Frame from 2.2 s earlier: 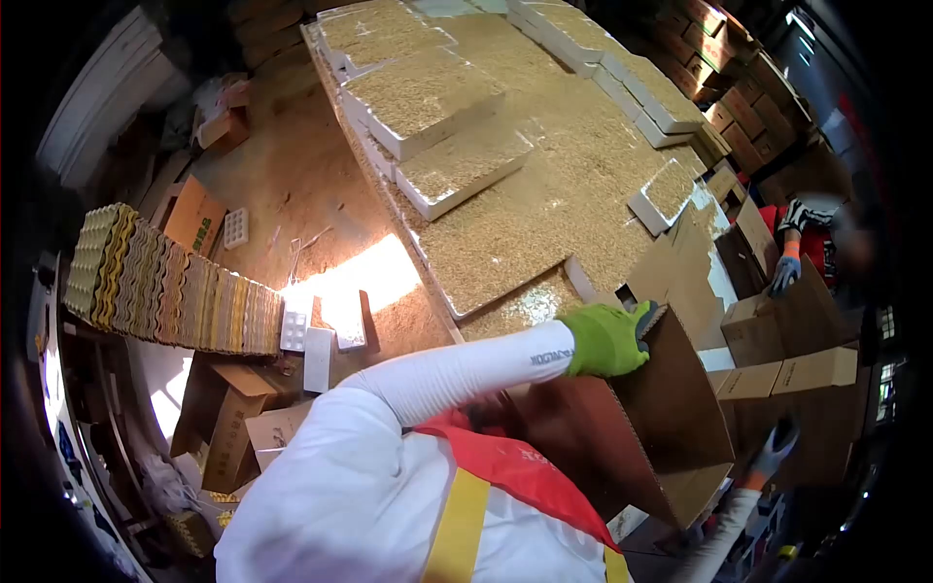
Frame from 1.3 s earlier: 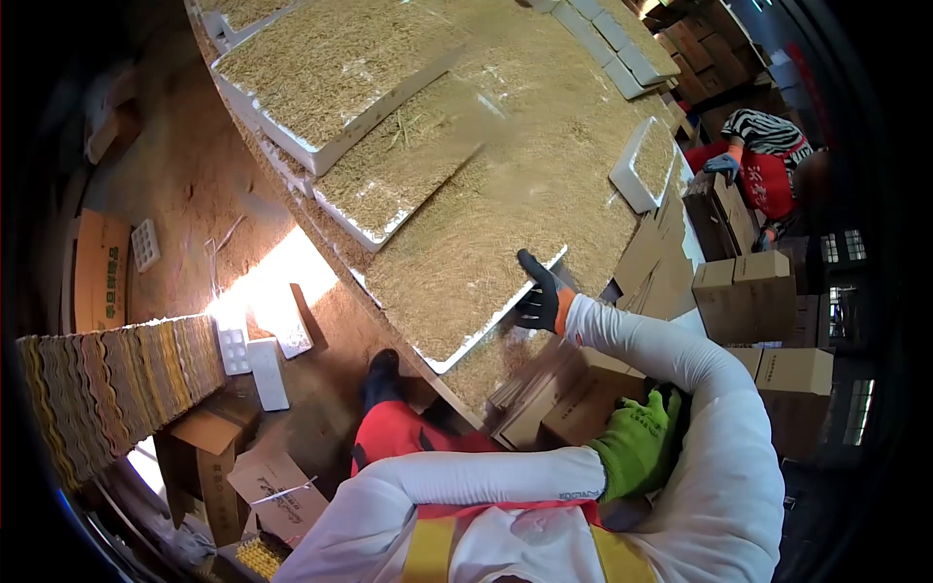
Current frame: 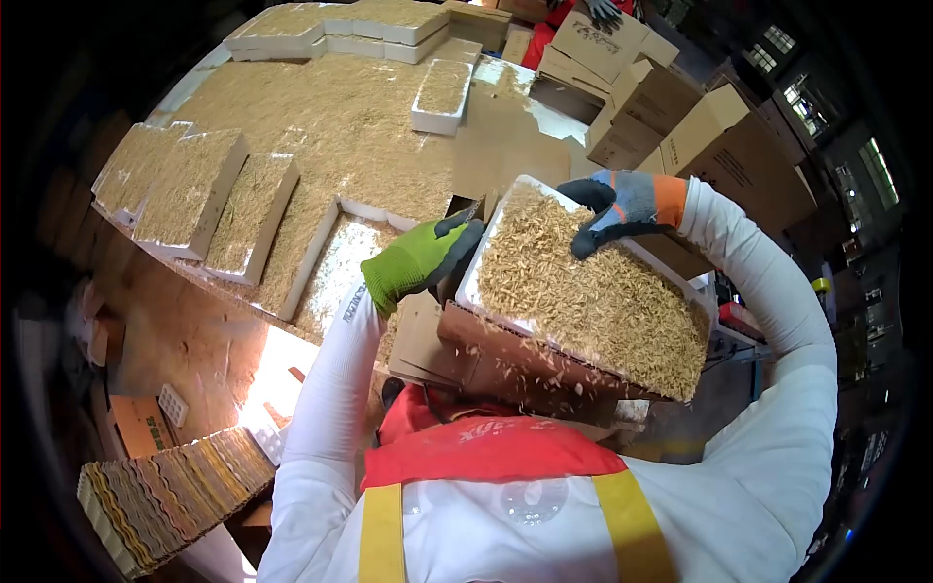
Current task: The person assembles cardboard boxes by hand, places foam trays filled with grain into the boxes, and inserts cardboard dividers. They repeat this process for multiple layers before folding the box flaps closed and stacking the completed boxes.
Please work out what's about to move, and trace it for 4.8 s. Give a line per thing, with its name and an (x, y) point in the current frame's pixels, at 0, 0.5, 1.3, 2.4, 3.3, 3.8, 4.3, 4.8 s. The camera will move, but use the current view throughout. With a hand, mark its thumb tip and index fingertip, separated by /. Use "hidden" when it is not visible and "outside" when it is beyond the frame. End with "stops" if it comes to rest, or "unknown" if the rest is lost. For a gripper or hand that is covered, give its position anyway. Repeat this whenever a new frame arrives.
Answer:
brown cardboard box: (547, 361) (541, 317) (549, 327) stops
grain-filled foam tray: (586, 289) (548, 308) (509, 327) (543, 317) hidden hidden hidden hidden
grain-filled foam tray: (423, 178) (423, 178) (436, 174) (531, 175) (558, 325) (536, 337) stops
cardboard divider sheet: hidden hidden (504, 188) hidden (522, 199) (482, 109) (549, 88) (659, 248)
left hand: (459, 255)/(477, 221) (465, 247)/(472, 216) (424, 188)/(416, 200) (372, 123)/(408, 112) (470, 172)/(460, 175) (426, 84)/(417, 83) (460, 60)/(466, 50) (505, 236)/(505, 203)
right hand: (578, 252)/(543, 212) (525, 283)/(524, 242) (526, 348)/(508, 294) (722, 226)/(705, 191) (641, 351)/(670, 329) (618, 312)/(645, 284) (624, 147)/(692, 93) (750, 291)/(750, 260)

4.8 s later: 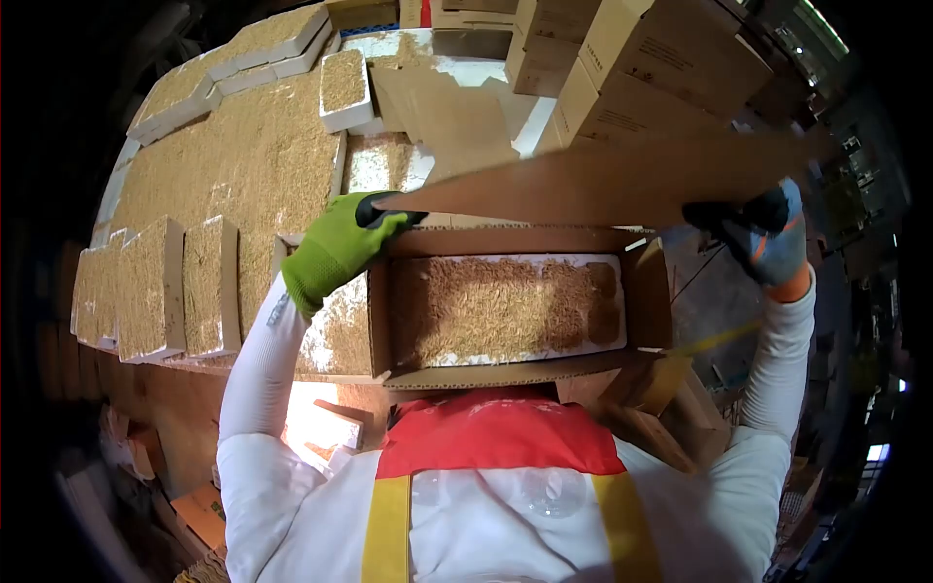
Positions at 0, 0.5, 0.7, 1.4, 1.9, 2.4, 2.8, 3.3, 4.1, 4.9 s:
brown cardboard box: (518, 306) (518, 306) (518, 306) (518, 306) (515, 302) (694, 246) (663, 230) (652, 223) stops
grain-filled foam tray: (507, 309) (507, 309) (507, 309) (507, 309) (507, 309) (771, 262) (707, 246) (667, 234) stops
cardboard divider sheet: (598, 178) (477, 220) (476, 222) (488, 308) (519, 303) (699, 247) (663, 241) (657, 202) stops
stack of cardboard boxes: (656, 80) (656, 80) (656, 80) (656, 80) (656, 80) (656, 80) (656, 80) (622, 43) (603, 67) (662, 76)
left hand: (416, 230)/(409, 191) (402, 200)/(397, 194) (398, 203)/(392, 191) (367, 253)/(377, 203) (408, 299)/(397, 266) (661, 211)/(634, 177) (648, 213)/(611, 194) (549, 116)/(548, 122) (554, 112)/(544, 144) (516, 105)/(515, 109)
right hand: (724, 202)/(714, 163) (560, 234)/(553, 220) (555, 231)/(537, 207) (526, 340)/(508, 309) (658, 269)/(644, 255) (721, 266)/(718, 253) (686, 251)/(681, 250) (776, 185)/(771, 175) (750, 71)/(734, 54) (742, 133)/(737, 123)

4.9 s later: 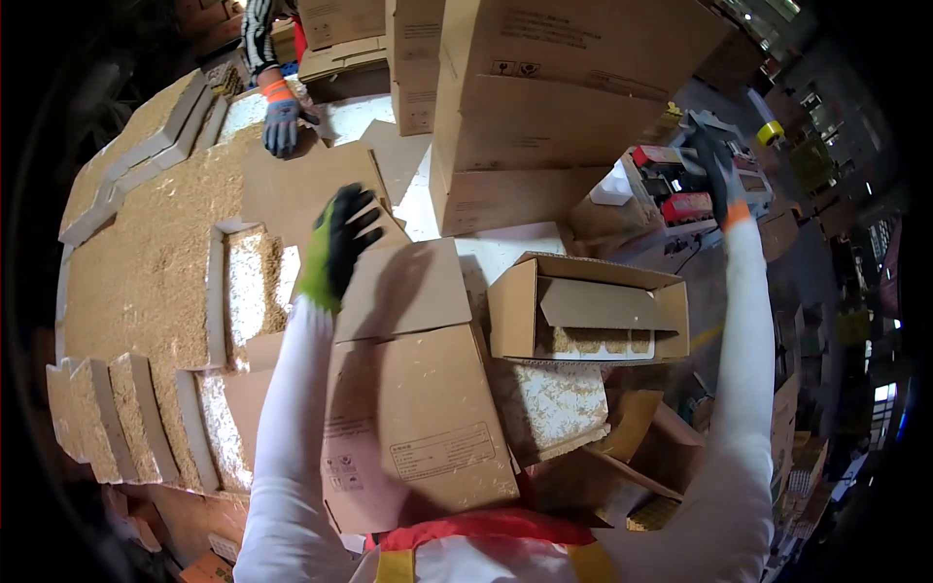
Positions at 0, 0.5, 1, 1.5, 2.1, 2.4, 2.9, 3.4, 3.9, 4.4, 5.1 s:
brown cardboard box: (588, 310) (588, 310) (588, 310) (588, 310) (588, 310) (588, 310) (588, 310) (553, 328) (565, 360) stops
stack of cardboard boxes: (561, 109) (561, 109) (545, 143) (524, 145) (530, 80) stops
cardboard divider sheet: (405, 289) (391, 290) (441, 264) (441, 264) (307, 285) (288, 299) stops
brown cardboard box: (386, 430) (386, 430) (386, 430) (386, 430) (386, 430) (367, 434) (315, 450) (305, 456) (315, 473) (292, 562) outside
left hand: (343, 198)/(355, 194) (350, 248)/(358, 235) (427, 178)/(437, 193) (437, 186)/(439, 194) (328, 304)/(331, 272) (224, 392)/(214, 381) (205, 444)/(229, 437) (221, 502)/(215, 481) (240, 512)/(222, 492) (120, 473)/(86, 413) outside
right hand: (708, 153)/(699, 135) (682, 267)/(665, 259) (652, 243)/(644, 238) (612, 211)/(609, 207) (641, 342)/(639, 338) (513, 402)/(508, 384) (480, 408)/(481, 394) (503, 369)/(527, 340) (399, 517)/(455, 481) (250, 511)/(262, 499) (168, 397)/(156, 347)

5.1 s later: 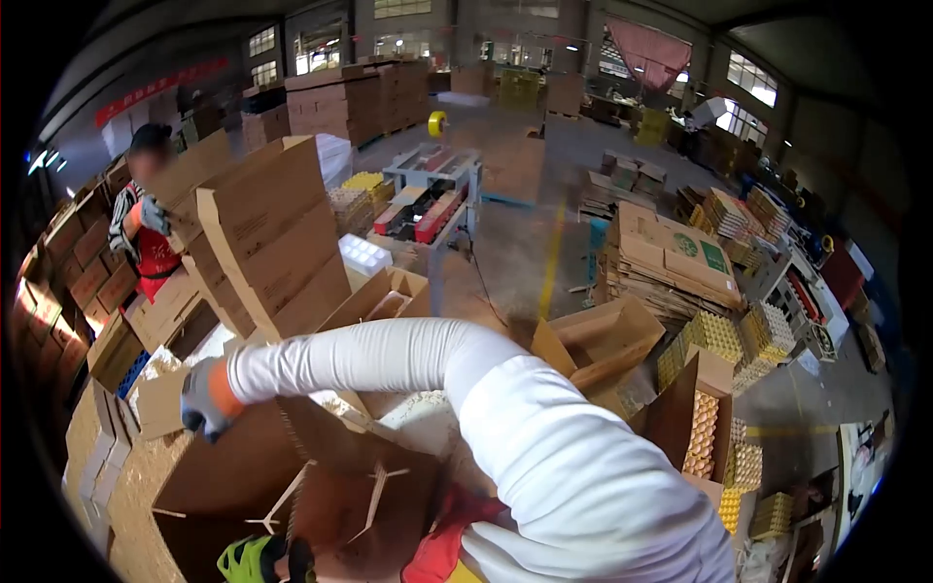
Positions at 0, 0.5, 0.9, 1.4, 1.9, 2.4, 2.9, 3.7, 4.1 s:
brown cardboard box: (299, 496) (327, 503) (316, 483) (319, 503) (265, 450) (324, 543) (337, 547) (327, 518) (352, 546)
grain-filled foam tray: (209, 526) (209, 526) (209, 526) (209, 526) (209, 526) (209, 526) (214, 529) (151, 522) (240, 551)
left hand: (299, 543)/(278, 538) (317, 539)/(294, 515) (297, 542)/(273, 514) (262, 556)/(226, 547) outside outside outside outside outside
right hand: (215, 442)/(197, 428) (229, 494)/(205, 471) (302, 501)/(296, 485) (299, 468)/(255, 446) (346, 420)/(341, 428) (213, 478)/(199, 469) (209, 523)/(222, 518) (122, 483)/(129, 494) (214, 523)/(206, 512)

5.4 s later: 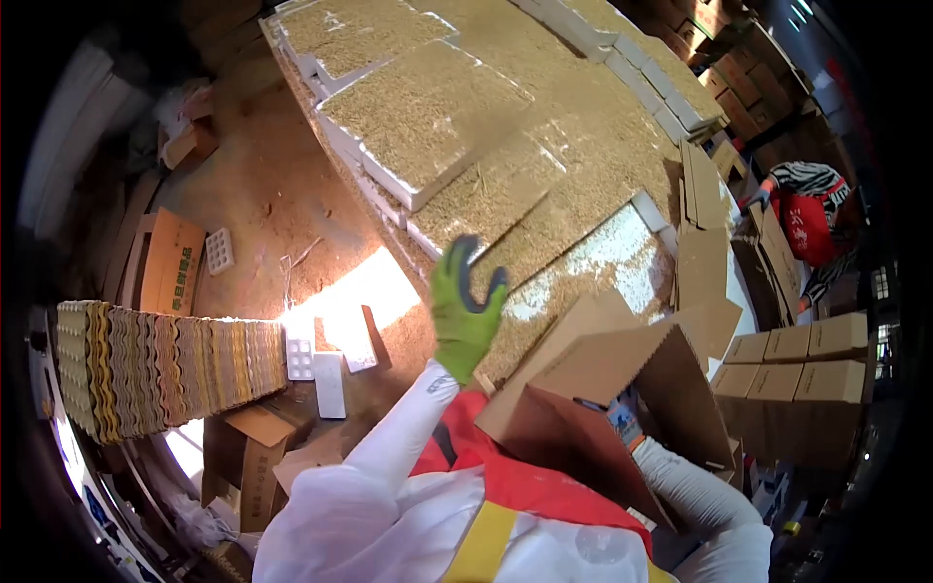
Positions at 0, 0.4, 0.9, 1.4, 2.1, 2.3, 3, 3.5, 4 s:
cardboard divider sheet: (703, 366) (703, 366) (703, 366) (703, 366) (703, 366) (703, 366) (703, 366) (686, 363) (769, 429)
brown cardboard box: (620, 415) (620, 415) (620, 415) (620, 415) (566, 361) (533, 462) (590, 417) (574, 412) (610, 409)
grain-filled foam tray: (423, 117) (425, 111) (461, 180) (723, 351) (675, 442) (673, 427) (633, 431) stops
left hand: (496, 272)/(471, 241) (419, 160)/(372, 184) (364, 200)/(371, 200) (665, 311)/(690, 287) (674, 346)/(688, 318) (678, 353)/(686, 322) (679, 366)/(678, 322) (678, 356)/(675, 312) (669, 364)/(681, 319)
right hand: (591, 414)/(573, 393) (590, 417)/(575, 396) (709, 405)/(733, 362) (734, 483)/(813, 373) (703, 533)/(748, 450) (715, 517)/(752, 430) (788, 406)/(806, 386) (695, 376)/(716, 353) (783, 483)/(810, 457)

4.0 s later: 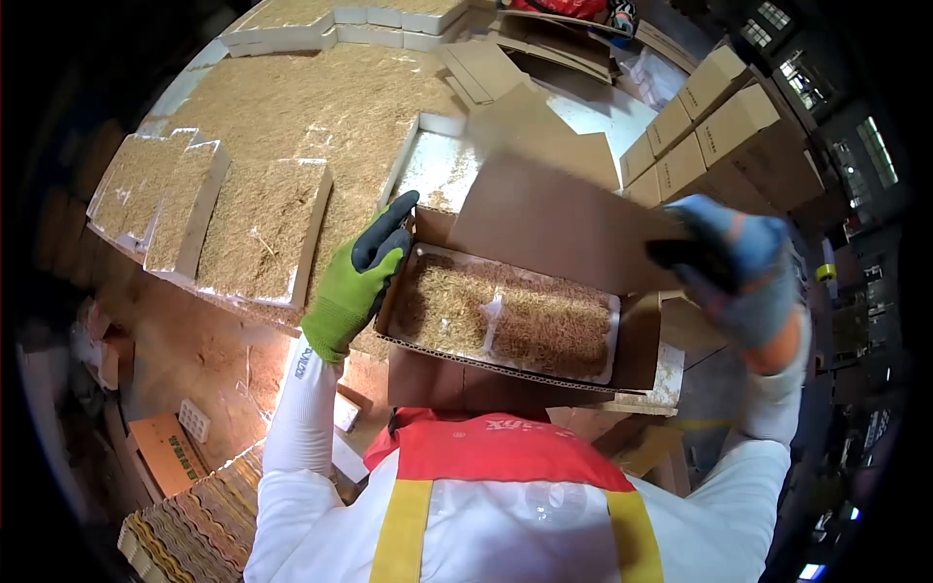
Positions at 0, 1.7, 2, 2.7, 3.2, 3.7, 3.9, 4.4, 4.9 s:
cardboard divider sheet: (561, 222) (494, 310) (587, 235) (705, 237) (729, 238) (736, 278) stops
brown cardboard box: (513, 309) (488, 303) (601, 250) (705, 262) (730, 277) (744, 290) (732, 275) (726, 265) (726, 265)
grain-filled foam tray: (507, 313) (567, 340) (644, 298) (733, 238) hidden hidden hidden hidden hidden
brown cardboard box: (481, 382) (481, 382) (481, 382) (481, 382) (481, 382) (481, 382) (481, 382) (481, 382) (517, 301)
left hand: (409, 250)/(408, 202) (392, 294)/(391, 274) (488, 235)/(491, 214) (680, 279)/(687, 268) (697, 276)/(698, 261) (697, 255)/(680, 248) (667, 259)/(663, 264) (648, 282)/(641, 257) (403, 375)/(406, 289)
right hand: (679, 262)/(678, 204) (644, 315)/(641, 296) (663, 275)/(659, 255) (726, 309)/(727, 298) (725, 319)/(726, 309) (730, 348)/(727, 334) (729, 339)/(725, 324) (721, 343)/(711, 334) (641, 387)/(651, 360)

